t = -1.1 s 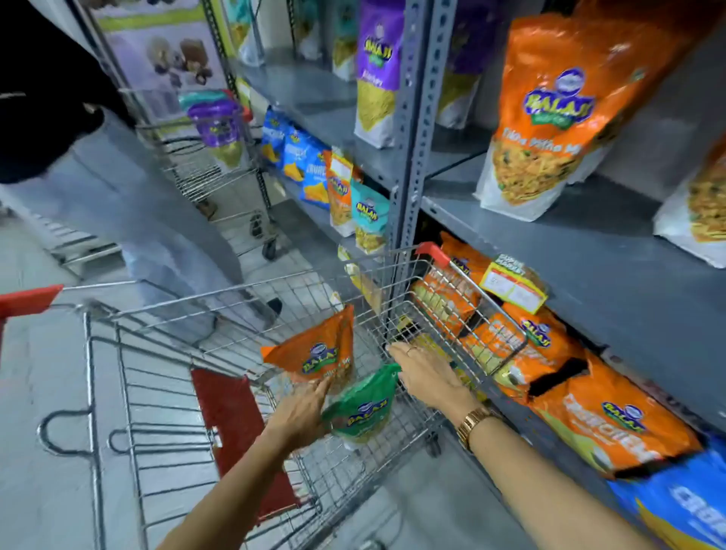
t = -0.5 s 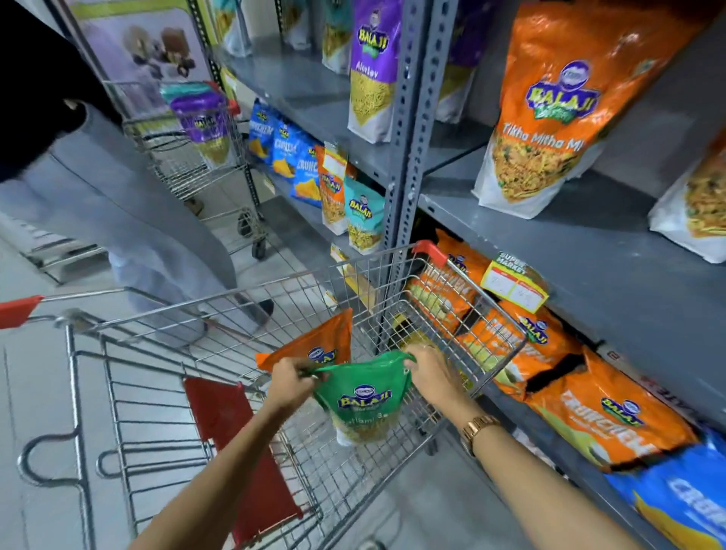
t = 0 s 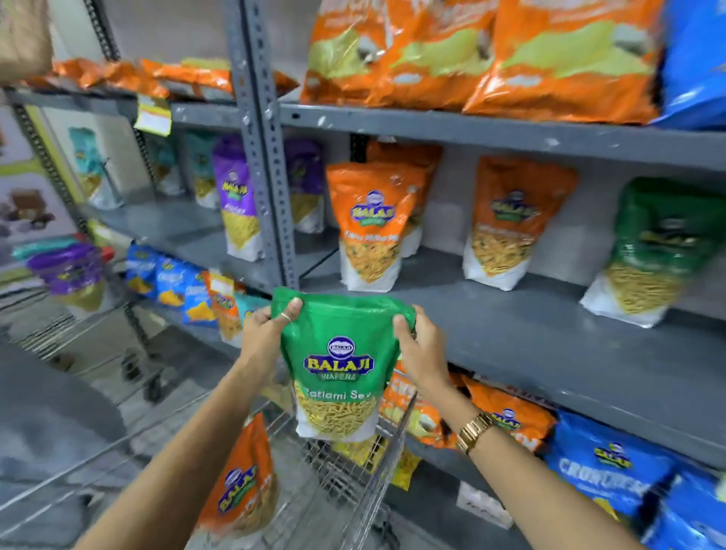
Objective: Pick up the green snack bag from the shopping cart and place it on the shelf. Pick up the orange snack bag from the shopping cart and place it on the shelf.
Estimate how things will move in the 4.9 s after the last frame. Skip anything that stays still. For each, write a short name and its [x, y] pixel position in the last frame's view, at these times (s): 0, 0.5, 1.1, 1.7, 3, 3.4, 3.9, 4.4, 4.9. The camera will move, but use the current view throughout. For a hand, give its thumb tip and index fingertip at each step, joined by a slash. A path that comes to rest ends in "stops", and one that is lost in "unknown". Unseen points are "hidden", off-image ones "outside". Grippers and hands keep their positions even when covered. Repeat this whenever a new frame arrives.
green Balaji Ratlami Sev bag: [339, 365] [550, 304] [656, 307] [662, 309] stops
orange Balaji Tikha Mitha Mix bag: [240, 485] hidden hidden hidden [231, 488] [238, 477] [313, 363] [428, 260] [476, 250]
left hand: [304, 298]/[307, 309] [522, 215]/[528, 226] [654, 219]/[654, 224] [556, 235]/[563, 233] [186, 514]/[183, 518] [187, 487]/[188, 485] [278, 313]/[270, 321] [393, 181]/[399, 186] [451, 176]/[443, 182]
right hand: [402, 306]/[401, 311] [660, 249]/[651, 261] outside [680, 262]/[671, 255] [267, 431]/[251, 417] [281, 422]/[276, 423] [358, 313]/[361, 325] [491, 195]/[489, 214] [538, 193]/[534, 208]

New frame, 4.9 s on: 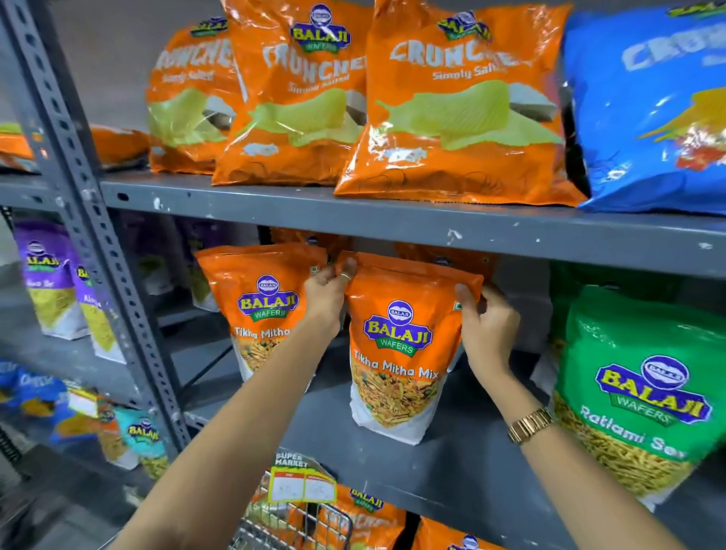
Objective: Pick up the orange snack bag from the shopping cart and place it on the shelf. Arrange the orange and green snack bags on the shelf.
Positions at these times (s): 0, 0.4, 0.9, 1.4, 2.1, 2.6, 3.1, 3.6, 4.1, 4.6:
green Balaji Ratlami Sev bag: [641, 397] [641, 397] [641, 397] [641, 397] [641, 397] [641, 397] [641, 397] [641, 397] [608, 392] [620, 394]
left hand: [356, 258]/[351, 261] [308, 299]/[296, 299] [315, 364]/[241, 347] [298, 373]/[241, 339] [297, 376]/[243, 339] [304, 389]/[240, 351] [345, 410]/[311, 373] [518, 454]/[475, 397] [679, 514]/[541, 413] [700, 512]/[581, 428]
right hand: [460, 278]/[461, 292] [402, 347]/[463, 323] [366, 400]/[435, 371] [369, 401]/[432, 372] [375, 404]/[434, 375] [375, 403]/[436, 375] [474, 448]/[511, 432] outside outside outside

